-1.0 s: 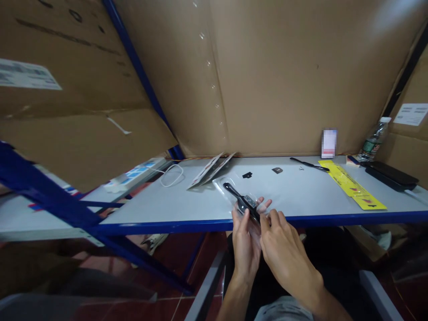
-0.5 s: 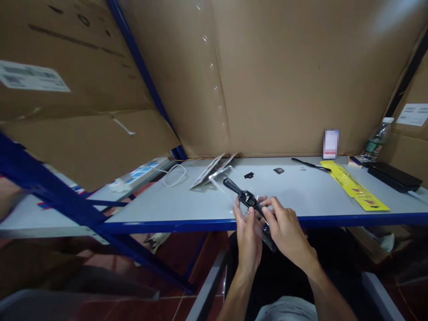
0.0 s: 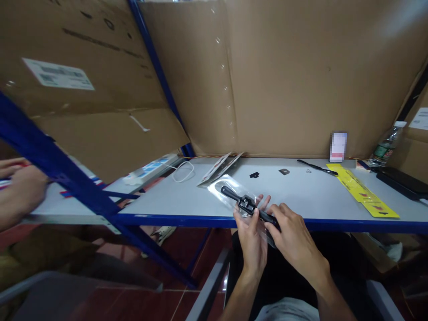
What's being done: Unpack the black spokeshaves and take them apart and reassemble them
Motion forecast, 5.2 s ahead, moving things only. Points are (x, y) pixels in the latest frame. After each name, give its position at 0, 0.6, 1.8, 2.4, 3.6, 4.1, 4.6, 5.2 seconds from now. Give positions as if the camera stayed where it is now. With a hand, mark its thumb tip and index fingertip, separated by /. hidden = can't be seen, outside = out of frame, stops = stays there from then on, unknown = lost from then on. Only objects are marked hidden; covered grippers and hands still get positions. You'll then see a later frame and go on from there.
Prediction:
black spokeshave: (247, 205) (238, 208) (313, 238) (302, 228) (284, 216) (283, 215) (283, 213) (278, 210)
clear plastic blister pack: (241, 206) (232, 209) (284, 240) (298, 256) (289, 240) stops
left hand: (259, 206)/(243, 197) (250, 205)/(237, 198) (267, 207)/(278, 195) (311, 253)/(311, 222) (297, 233)/(287, 202) (294, 232)/(283, 203) stops
right hand: (269, 224)/(263, 216) (257, 226)/(247, 216) (325, 223)/(337, 241) (303, 196)/(307, 188) (284, 221)/(281, 205) (286, 221)/(278, 205) (279, 211)/(281, 212) (277, 206)/(277, 214)

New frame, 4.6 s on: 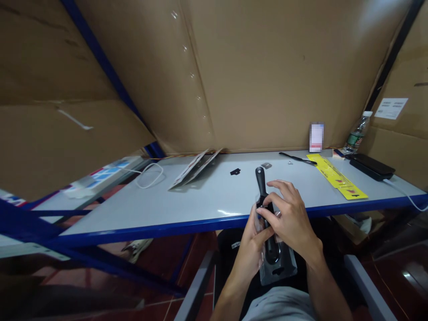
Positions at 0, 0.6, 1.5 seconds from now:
black spokeshave: (265, 208) (260, 205) (235, 178)
clear plastic blister pack: (272, 234) (269, 232) (239, 186)
left hand: (278, 224)/(266, 196) (277, 222)/(263, 197) (245, 186)/(241, 171)
right hand: (261, 206)/(263, 207) (258, 201)/(259, 210) (358, 181)/(358, 180)

